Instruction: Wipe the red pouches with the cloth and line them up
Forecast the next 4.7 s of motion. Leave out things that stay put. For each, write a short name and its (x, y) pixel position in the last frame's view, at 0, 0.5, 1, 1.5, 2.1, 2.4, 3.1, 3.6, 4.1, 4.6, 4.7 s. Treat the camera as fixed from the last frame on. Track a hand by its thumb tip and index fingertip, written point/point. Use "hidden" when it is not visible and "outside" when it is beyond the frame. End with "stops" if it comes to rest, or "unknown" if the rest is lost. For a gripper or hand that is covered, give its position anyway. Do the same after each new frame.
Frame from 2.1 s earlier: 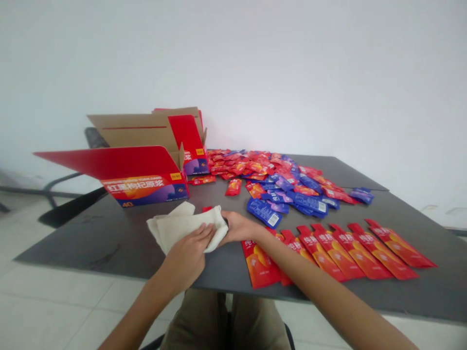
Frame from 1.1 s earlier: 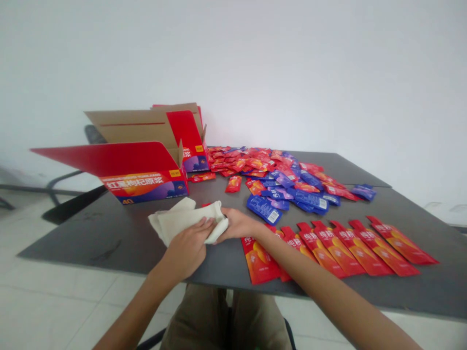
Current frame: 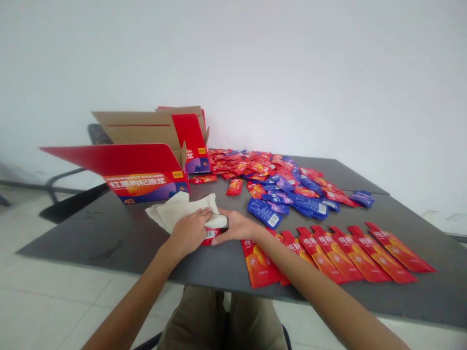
white cloth: (184, 212) (185, 213) (186, 215) (186, 220) (188, 222) (185, 220) (159, 222) (153, 224) stops
red pouch: (210, 232) (211, 232) (209, 238) (209, 242) (206, 207) (208, 242) (208, 226) (207, 218) (220, 212) (235, 225) (235, 225)
left hand: (199, 231)/(213, 214) (199, 233)/(214, 216) (198, 236)/(215, 220) (199, 240)/(217, 223) (200, 241)/(218, 223) (199, 238)/(216, 222) (157, 245)/(176, 226) (155, 245)/(172, 226) stops
right hand: (213, 246)/(207, 218) (213, 246)/(207, 218) (213, 247)/(208, 218) (214, 248)/(208, 220) (214, 249)/(208, 222) (214, 248)/(208, 220) (215, 249)/(209, 209) (197, 241)/(196, 226) (225, 216)/(221, 209) (253, 211)/(248, 205) (255, 214)/(248, 206)

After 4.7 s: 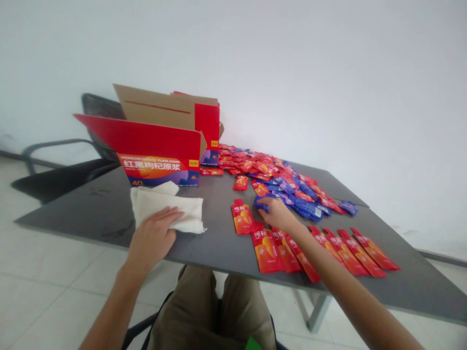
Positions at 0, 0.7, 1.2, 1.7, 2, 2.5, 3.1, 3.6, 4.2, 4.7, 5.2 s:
red pouch: (242, 218) (242, 218) (242, 218) (245, 210) (254, 209) (259, 210) stops
blue pouch: (263, 204) (266, 194) (265, 194) (268, 198) stops
right hand: (263, 210)/(256, 203) (268, 201)/(258, 196) (261, 201)/(254, 191) (247, 224)/(238, 221) (255, 220)/(247, 217) (257, 202)/(251, 198) (234, 181)/(240, 178) (240, 177)/(244, 176) (253, 177)/(256, 174) (253, 182)/(255, 178) (251, 184)/(253, 181)

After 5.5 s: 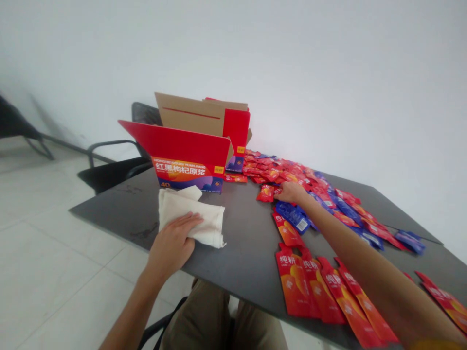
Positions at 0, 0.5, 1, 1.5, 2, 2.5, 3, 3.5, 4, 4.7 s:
white cloth: (190, 215) (189, 214) (190, 215) (189, 214) (218, 227) (224, 224) (225, 223) (225, 225) (224, 227) (222, 223)
red pouch: hidden (290, 183) (256, 217) (240, 239) (237, 263) (240, 261) (242, 261) (239, 262) (240, 264) (241, 259)
left hand: (185, 238)/(203, 220) (186, 238)/(203, 219) (186, 238)/(204, 220) (190, 233)/(204, 217) (222, 252)/(242, 238) (230, 250)/(252, 238) (231, 249)/(252, 236) (230, 250)/(249, 237) (231, 253)/(250, 239) (231, 247)/(250, 234)
right hand: (275, 194)/(281, 191) (286, 193)/(291, 184) (260, 221)/(261, 209) (234, 243)/(243, 235) (237, 269)/(238, 251) (239, 271)/(238, 254) (240, 272)/(238, 254) (240, 273)/(238, 254) (240, 273)/(237, 256) (240, 271)/(239, 252)

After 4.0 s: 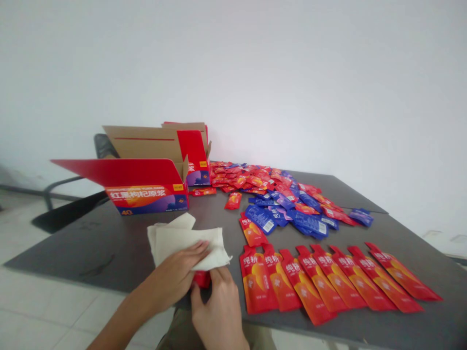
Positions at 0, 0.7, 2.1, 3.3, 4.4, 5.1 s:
white cloth: (187, 242) (185, 239) (185, 240) (186, 245) (180, 250) (187, 235)

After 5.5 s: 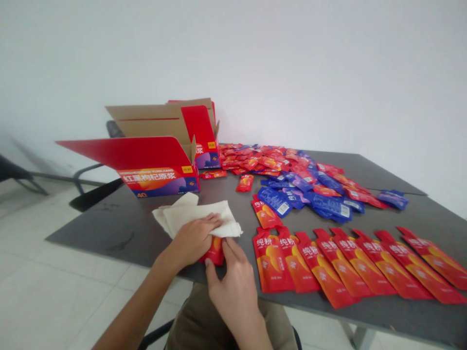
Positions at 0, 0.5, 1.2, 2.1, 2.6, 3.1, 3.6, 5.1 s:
white cloth: (196, 216) (198, 215) (192, 233) (191, 233) (191, 235) (190, 235) (193, 231) (197, 217)
left hand: (204, 238)/(222, 222) (206, 239)/(223, 223) (200, 255)/(221, 237) (201, 256)/(223, 236) (200, 258)/(222, 238) (198, 257)/(221, 236) (200, 254)/(223, 233) (206, 240)/(224, 224)

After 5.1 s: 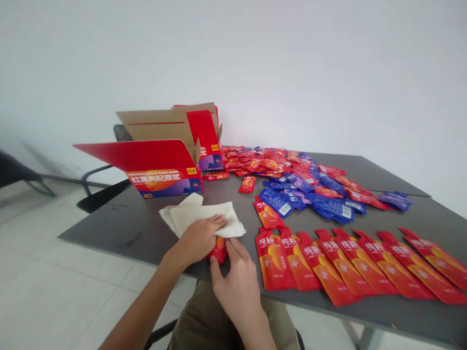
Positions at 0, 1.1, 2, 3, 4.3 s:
white cloth: (201, 217) (200, 227) (165, 216) (170, 220) (204, 220)
red pouch: (218, 248) (217, 257) (215, 236) (221, 240) (222, 249)
left hand: (209, 239)/(227, 224) (205, 249)/(228, 231) (174, 236)/(192, 218) (181, 232)/(198, 218) (211, 243)/(232, 226)
right hand: (220, 258)/(218, 241) (220, 259)/(216, 244) (198, 251)/(221, 222) (219, 253)/(227, 230) (220, 258)/(219, 244)

